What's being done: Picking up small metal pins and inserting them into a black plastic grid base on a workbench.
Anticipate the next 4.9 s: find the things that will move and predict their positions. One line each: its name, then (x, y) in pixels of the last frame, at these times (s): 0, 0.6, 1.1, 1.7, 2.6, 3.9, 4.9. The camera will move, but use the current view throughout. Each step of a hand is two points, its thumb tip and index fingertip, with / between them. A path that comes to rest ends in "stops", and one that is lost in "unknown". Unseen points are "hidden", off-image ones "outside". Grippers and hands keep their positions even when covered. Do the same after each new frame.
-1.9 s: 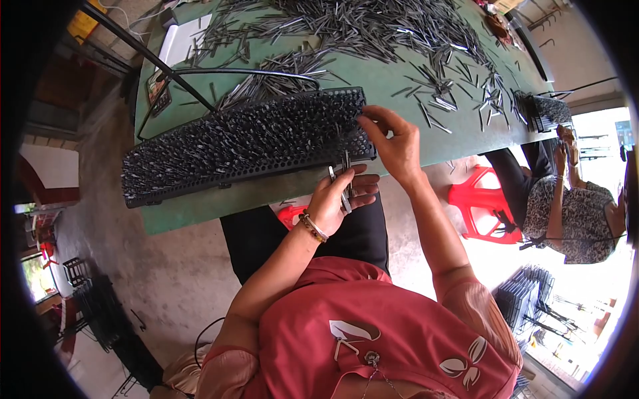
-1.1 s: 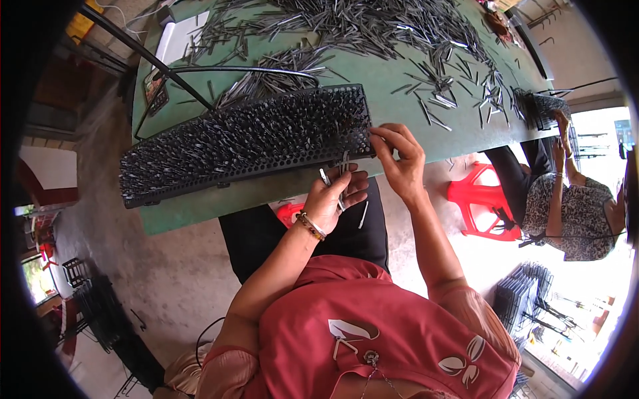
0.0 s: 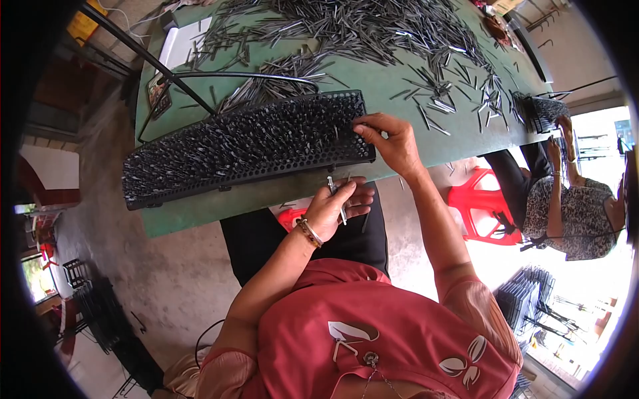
bunch of small metal pins: (337, 198) (339, 201) (342, 201) (352, 196) (351, 187) stops
right hand: (359, 131)/(358, 123) (356, 138)/(354, 128) (365, 164)/(364, 162) (368, 132)/(368, 122) (364, 163)/(362, 164) (358, 141)/(358, 133) (352, 139)/(342, 128)

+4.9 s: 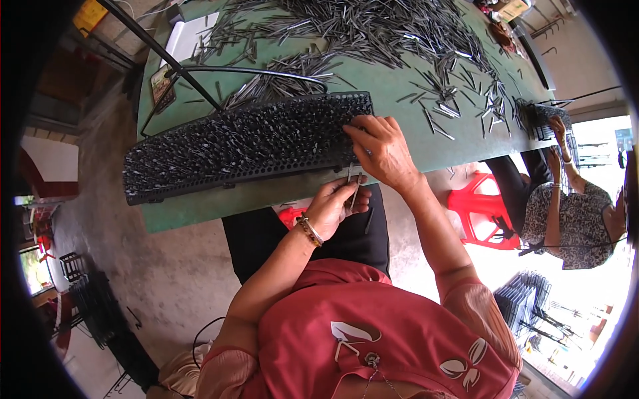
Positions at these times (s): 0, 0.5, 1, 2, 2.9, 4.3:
bunch of small metal pins: (352, 186) (339, 186) (345, 177) (328, 173) (328, 176) (334, 177)
small metal pin: (368, 221) (365, 220) (372, 186) hidden hidden hidden
left hand: (353, 181)/(366, 181) (343, 192)/(356, 192) (352, 185)/(361, 181) (333, 184)/(343, 179) (335, 185)/(344, 183) (339, 186)/(350, 185)
right hand: (359, 140)/(350, 129) (374, 230)/(366, 225) (377, 182)/(375, 170) (345, 137)/(347, 129) (339, 146)/(342, 134) (348, 155)/(346, 139)

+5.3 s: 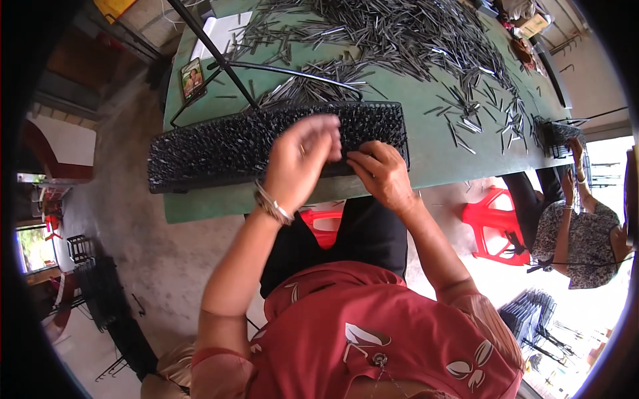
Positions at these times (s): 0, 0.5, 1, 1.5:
left hand: (331, 134)/(337, 123) (347, 91)/(319, 68) (329, 89)/(310, 70) (345, 80)/(321, 65)
right hand: (357, 163)/(355, 153) (353, 222)/(350, 218) (345, 218)/(343, 214) (344, 219)/(342, 215)

